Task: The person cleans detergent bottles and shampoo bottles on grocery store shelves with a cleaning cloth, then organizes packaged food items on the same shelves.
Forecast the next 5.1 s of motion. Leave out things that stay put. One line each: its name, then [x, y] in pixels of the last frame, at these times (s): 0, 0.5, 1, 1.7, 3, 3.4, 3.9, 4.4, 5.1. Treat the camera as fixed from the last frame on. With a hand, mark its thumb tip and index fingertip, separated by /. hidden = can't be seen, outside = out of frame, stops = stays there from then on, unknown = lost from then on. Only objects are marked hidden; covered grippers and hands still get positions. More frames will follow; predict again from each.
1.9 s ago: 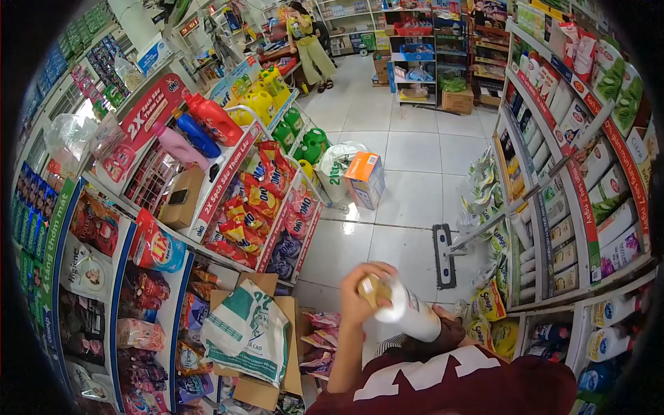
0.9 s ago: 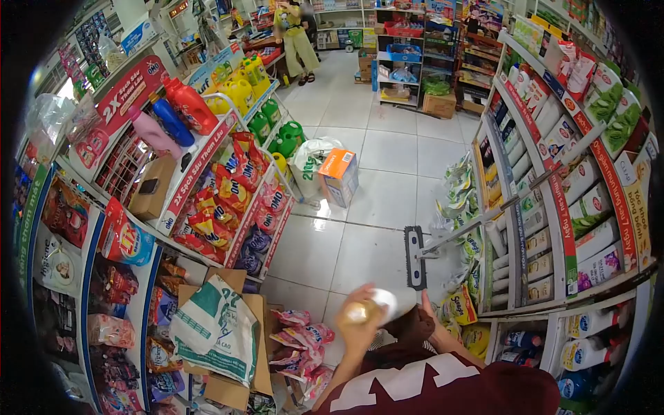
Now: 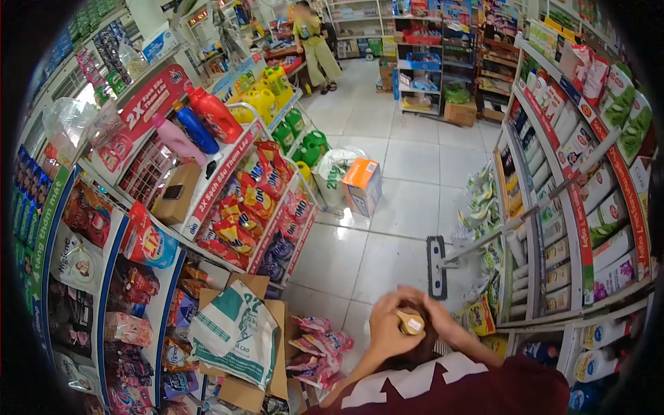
white Clear shampoo bottle with gold pump: [411, 324] [409, 337] [476, 306] [648, 218] hidden hidden hidden hidden hidden
dark brown cleaning cloth: [423, 340] [453, 293] [522, 299] [531, 334] [551, 340] [557, 337] [565, 327] [583, 316] [546, 247]
left hand: [418, 330]/[417, 318] [417, 338]/[421, 328] [494, 314]/[498, 304] unknown
right hand: [422, 294]/[402, 291] [456, 286]/[451, 271] [537, 266]/[541, 254] [550, 315]/[540, 312] [564, 335]/[558, 328] [569, 328]/[562, 323] [570, 320]/[568, 319] [595, 301]/[586, 302] [556, 223]/[546, 219]

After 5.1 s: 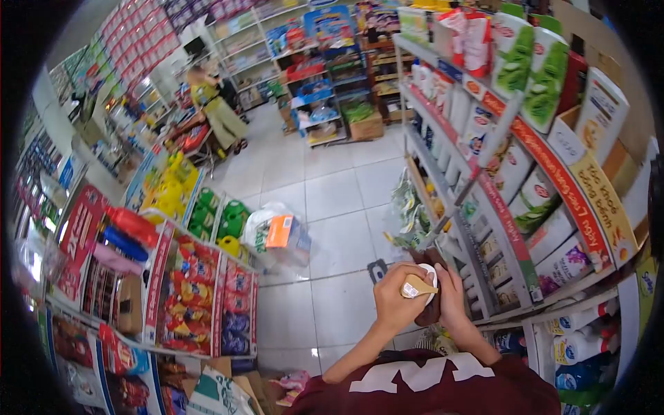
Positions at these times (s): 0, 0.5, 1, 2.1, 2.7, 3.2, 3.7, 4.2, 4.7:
white Clear shampoo bottle with gold pump: [423, 284] [354, 322] [332, 320] [333, 320] [295, 352] [276, 325] [309, 343] [308, 334] [378, 330]
dark brown cleaning cloth: [431, 296] [365, 304] [391, 323] [352, 306] [344, 366] [349, 327] [358, 338] [368, 339] [381, 371]
left hand: [428, 277]/[421, 276] [360, 320]/[347, 320] [330, 323]/[315, 326] [360, 347]/[354, 335] [309, 345]/[303, 337] [253, 298]/[245, 295] [304, 322]/[296, 321] [300, 318]/[289, 321] [364, 333]/[345, 286]
right hand: [437, 266]/[427, 261] [372, 313]/[361, 292] [399, 300]/[386, 283] [365, 328]/[347, 298] [343, 325]/[327, 322] [340, 314]/[332, 299] [329, 317]/[324, 328] [368, 314]/[351, 312] [399, 325]/[381, 319]

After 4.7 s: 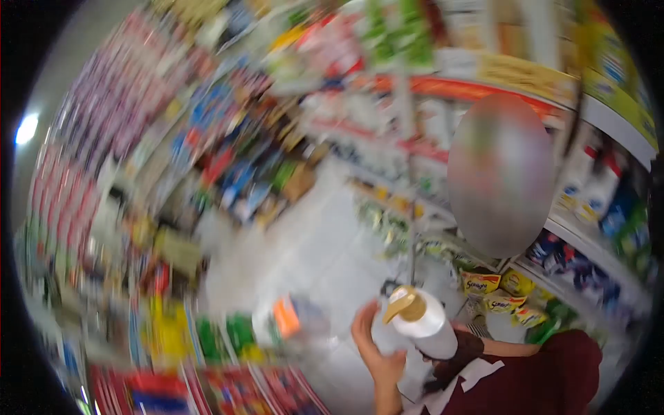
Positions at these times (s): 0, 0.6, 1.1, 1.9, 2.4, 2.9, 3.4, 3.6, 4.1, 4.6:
white Clear shampoo bottle with gold pump: [427, 326] [451, 217] [517, 5] [513, 24] [507, 33] [520, 26] [520, 26] [520, 26] [461, 32] outside
white Clear shampoo bottle with gold pump: [465, 17] [465, 17] [465, 17] [465, 17] [465, 17] [465, 17] [462, 30] [478, 32] [498, 43] [498, 43]
dark brown cleaning cloth: [459, 355] [526, 235] hidden hidden hidden hidden [651, 170] hidden hidden [645, 167]
left hand: [416, 335]/[369, 309] [440, 230]/[407, 204] [533, 12]/outside [522, 50]/[511, 36] [513, 47]/[506, 42] [547, 53]/[530, 48] [493, 32]/[467, 22] [518, 38]/[496, 32] [453, 1]/outside outside
right hand: [441, 308]/[423, 316] [520, 233]/[510, 212] unknown

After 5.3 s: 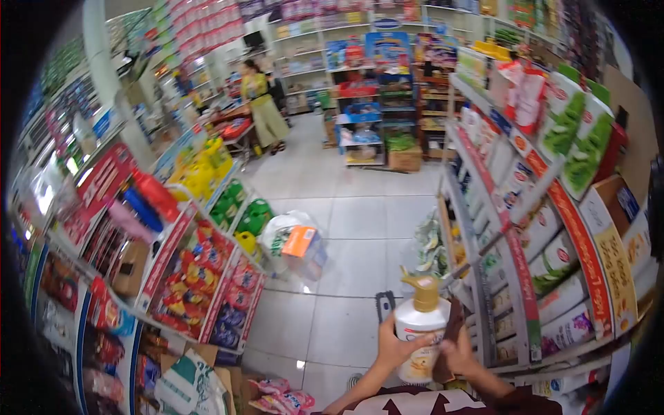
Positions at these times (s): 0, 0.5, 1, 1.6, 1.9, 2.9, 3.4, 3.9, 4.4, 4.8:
white Clear shampoo bottle with gold pump: [421, 337] [304, 367] [271, 359] [287, 369] [295, 378] [286, 352] [268, 376] [245, 354] [265, 359] [320, 340]
dark brown cleaning cloth: [451, 337] [297, 334] [277, 317] [267, 331] [292, 347] [319, 346] [310, 343] [301, 340] [308, 339] [371, 355]
left hand: [430, 333]/[415, 307] [295, 360]/[315, 324] [278, 365]/[271, 334] [301, 359]/[284, 332] [307, 376]/[301, 349] [297, 342]/[284, 323] [261, 392]/[283, 348] [271, 367]/[247, 340] [260, 365]/[266, 342] [311, 351]/[314, 320]
right hand: [436, 343]/[451, 300] [297, 351]/[293, 292] [290, 321]/[289, 328] [275, 349]/[259, 325] [294, 358]/[279, 343] [317, 355]/[324, 329] [318, 369]/[320, 354] [294, 342]/[295, 323] [299, 355]/[296, 336] [367, 349]/[347, 343]

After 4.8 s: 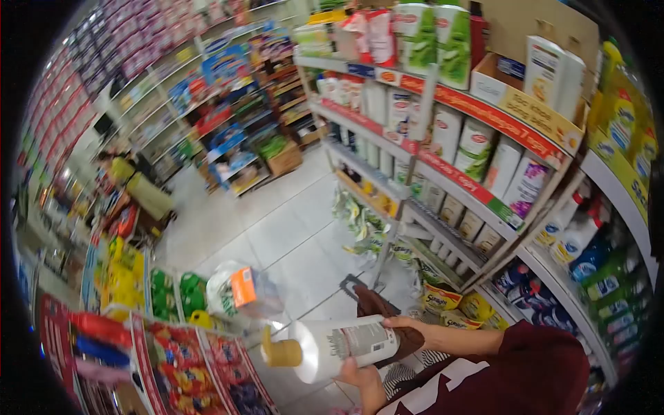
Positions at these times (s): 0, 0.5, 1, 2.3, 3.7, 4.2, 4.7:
white Clear shampoo bottle with gold pump: [342, 345] [467, 206] [506, 31] [560, 77] stops
white Clear shampoo bottle with gold pump: [543, 73] [543, 73] [543, 73] [537, 75] [530, 61] stops
dark brown cleaning cloth: [392, 324] [474, 259] [525, 233] [500, 246] [643, 195] hidden hidden
left hand: [345, 360]/[319, 334] [441, 204]/[410, 185] [522, 41]/[492, 19] [543, 92]/[528, 63] [506, 80]/[498, 65] [507, 81]/[500, 65] [538, 84]/[530, 72]
right hand: [385, 321]/[362, 331] [474, 236]/[446, 241] [526, 236]/[522, 227] [500, 247]/[504, 245] [634, 204]/[647, 194] unknown

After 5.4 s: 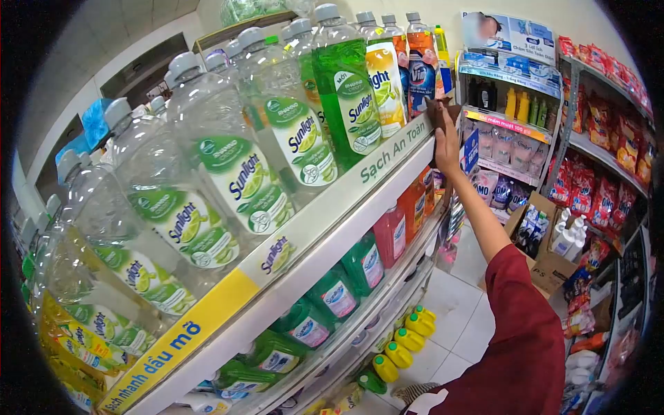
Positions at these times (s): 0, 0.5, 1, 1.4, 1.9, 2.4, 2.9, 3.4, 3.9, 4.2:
dark brown cleaning cloth: [442, 114] [440, 110] [191, 343] [118, 408] [121, 402] [144, 392] [174, 393] [168, 399] [194, 404] outside
right hand: [440, 128]/[443, 107] [437, 122]/[440, 111] [198, 361]/[183, 335] outside/[111, 409] [137, 412]/[115, 403] [151, 395]/[134, 385] [175, 397]/[166, 382] [169, 405]/[159, 387] outside/[197, 389] outside

